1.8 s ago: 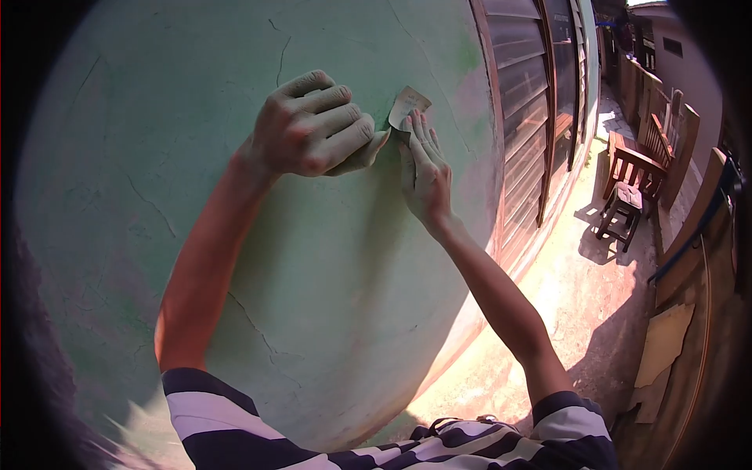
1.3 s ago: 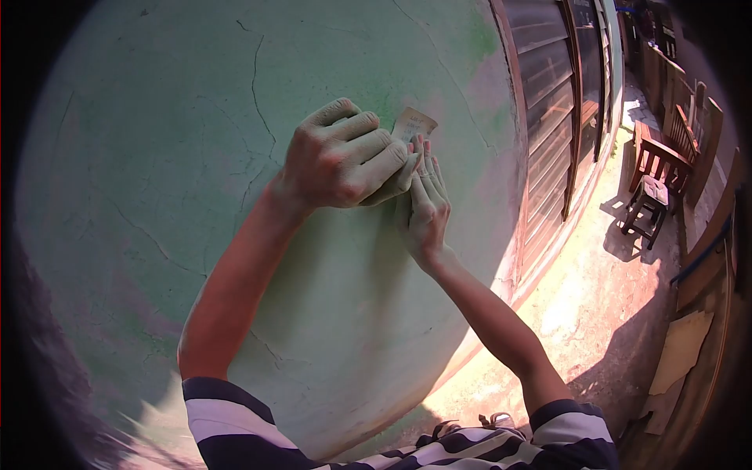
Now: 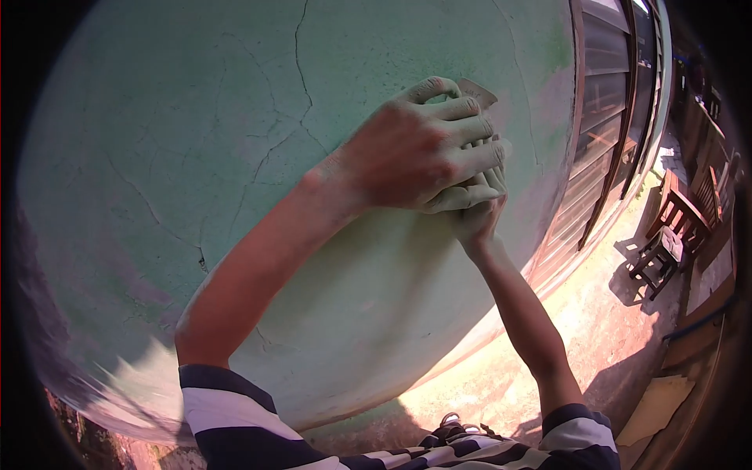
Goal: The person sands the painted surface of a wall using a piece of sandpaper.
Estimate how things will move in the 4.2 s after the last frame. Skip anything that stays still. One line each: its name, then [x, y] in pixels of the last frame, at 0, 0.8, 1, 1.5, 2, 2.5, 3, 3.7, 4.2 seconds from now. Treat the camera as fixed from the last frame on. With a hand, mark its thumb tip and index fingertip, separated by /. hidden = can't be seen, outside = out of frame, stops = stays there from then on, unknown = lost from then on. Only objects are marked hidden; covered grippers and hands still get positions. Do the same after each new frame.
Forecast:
piece of sandpaper: [476, 99] [458, 95] [455, 107] [443, 163] [450, 156] [403, 197] [425, 161] [444, 155] [452, 139]
left hand: [476, 188]/[492, 148] [433, 126]/[443, 116] [429, 128]/[438, 130] [412, 211]/[423, 208] [272, 34]/[279, 25] [94, 55]/[166, 26] unknown
right hand: [443, 169]/[454, 135] [444, 179]/[458, 141] [369, 246]/[393, 195] [410, 225]/[450, 167] [412, 175]/[438, 135] [385, 221]/[400, 183] [401, 193]/[407, 152] [416, 192]/[417, 155] [436, 179]/[430, 142]

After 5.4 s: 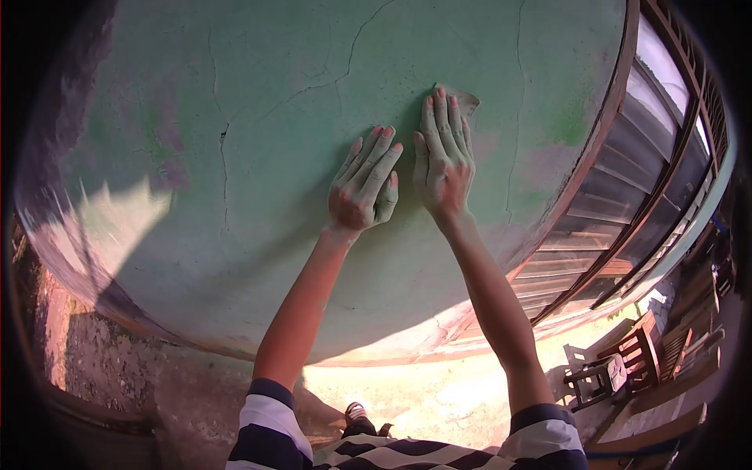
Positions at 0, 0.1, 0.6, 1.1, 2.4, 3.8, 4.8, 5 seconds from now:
piece of sandpaper: [452, 106] [444, 127] [435, 152] [419, 189] [424, 121] [560, 189] [543, 186] [532, 205]
left hand: [390, 172]/[398, 141] [385, 175]/[389, 144] [379, 200]/[382, 174] [340, 227]/[323, 205] [321, 231]/[297, 208] [323, 233]/[298, 209] [445, 234]/[414, 214] [466, 235]/[441, 209]
right hand: [414, 143]/[419, 107] [411, 158]/[419, 124] [402, 181]/[414, 150] [386, 215]/[399, 186] [385, 164]/[399, 125] [530, 202]/[554, 183] [527, 215]/[540, 185] [516, 233]/[528, 203]

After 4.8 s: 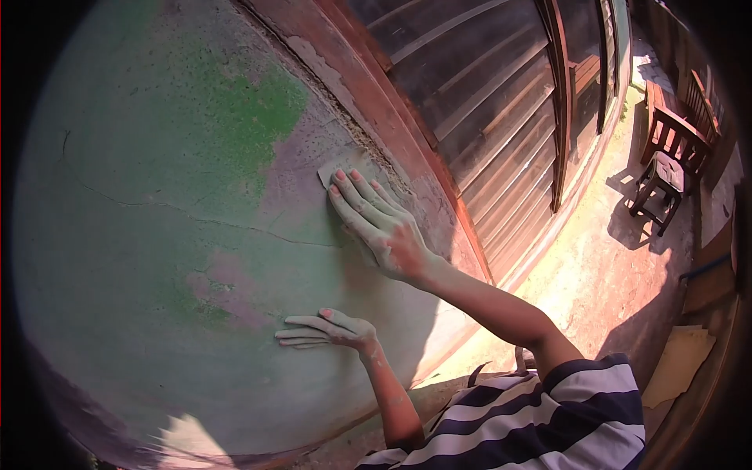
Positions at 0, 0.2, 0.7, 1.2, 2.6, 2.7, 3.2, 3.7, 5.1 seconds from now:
piece of sandpaper: [345, 179] [367, 201] [335, 177] [363, 216] [220, 108] [274, 132] [252, 156] [273, 140] [254, 157]
left hand: [321, 313]/[283, 323] [339, 294]/[293, 302] [366, 270]/[327, 256] [363, 231]/[358, 194] [306, 109]/[279, 96] [336, 123]/[303, 104] [308, 135]/[265, 111] [335, 166]/[323, 154] [317, 134]/[281, 111]
right hand: [361, 231]/[337, 189] [379, 248]/[356, 210] [348, 236]/[326, 196] [384, 230]/[365, 182] outside/[239, 5] [221, 5]/[233, 6] [207, 28]/[222, 14] [209, 22]/[226, 15] [214, 8]/[259, 17]

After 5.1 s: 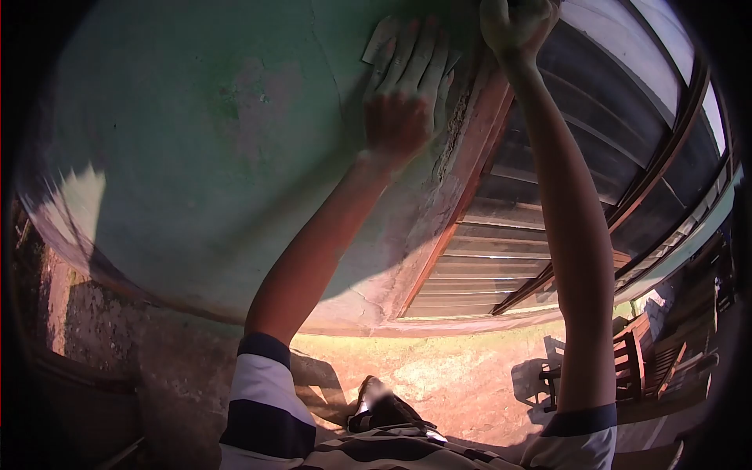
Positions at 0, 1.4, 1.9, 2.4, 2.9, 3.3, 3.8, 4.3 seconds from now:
piece of sandpaper: [397, 47] [329, 134] [273, 117] [248, 105] [245, 128] [244, 136] [251, 144] [268, 146]
left hand: [447, 81]/[445, 45] [368, 154]/[356, 123] [316, 132]/[297, 101] [289, 113]/[267, 83] [282, 141]/[261, 112] [280, 148]/[260, 120] [282, 165]/[268, 133] [287, 166]/[278, 134]
right hand: outside outside outside outside outside outside outside [329, 162]/[340, 135]

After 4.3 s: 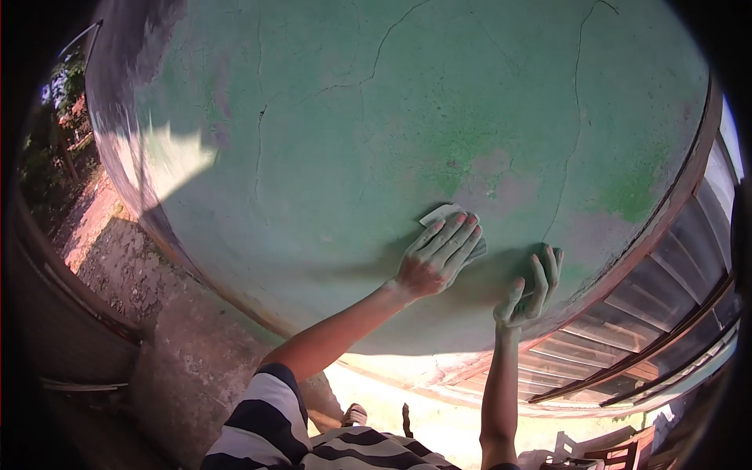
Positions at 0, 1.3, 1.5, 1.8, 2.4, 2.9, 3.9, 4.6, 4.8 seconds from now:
piece of sandpaper: [451, 226] [429, 250] [367, 203] [426, 261] [375, 226] [364, 206] [311, 141] [299, 152] [240, 107]
left hand: [462, 251]/[470, 221] [444, 269]/[441, 239] [406, 228]/[396, 198] [439, 285]/[437, 260] [404, 252]/[390, 223] [396, 241]/[392, 211] [348, 172]/[329, 138] [304, 177]/[297, 146] [260, 132]/[250, 107]
right hand: [524, 278]/[537, 255] [525, 294]/[522, 267] [523, 295]/[520, 267] [522, 292]/[519, 270] [529, 296]/[523, 273] [526, 294]/[520, 273] [487, 300]/[498, 289] [379, 247]/[392, 238] [366, 234]/[376, 225]

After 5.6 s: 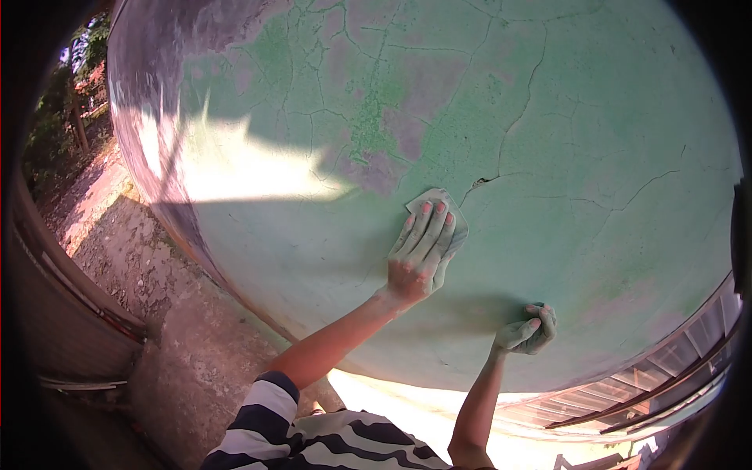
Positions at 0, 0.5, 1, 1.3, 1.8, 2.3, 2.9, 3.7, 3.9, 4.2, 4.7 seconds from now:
piece of sandpaper: [436, 214] [391, 192] [356, 182] [400, 236] [400, 253] [391, 260] [357, 242] [336, 248] [342, 255] [336, 253] [337, 242]
left hand: [437, 248]/[442, 212] [408, 227]/[401, 189] [374, 212]/[364, 177] [397, 261]/[404, 232] [391, 271]/[404, 250] [385, 276]/[392, 254] [358, 263]/[356, 235] [345, 270]/[340, 244] [342, 275]/[342, 250] [343, 272]/[341, 247] [341, 261]/[340, 236]
right hand: [537, 321]/[543, 311] [531, 318]/[533, 309] [453, 283]/[455, 275] [451, 279]/[453, 273] [449, 278]/[451, 271] [453, 278]/[451, 272] stops

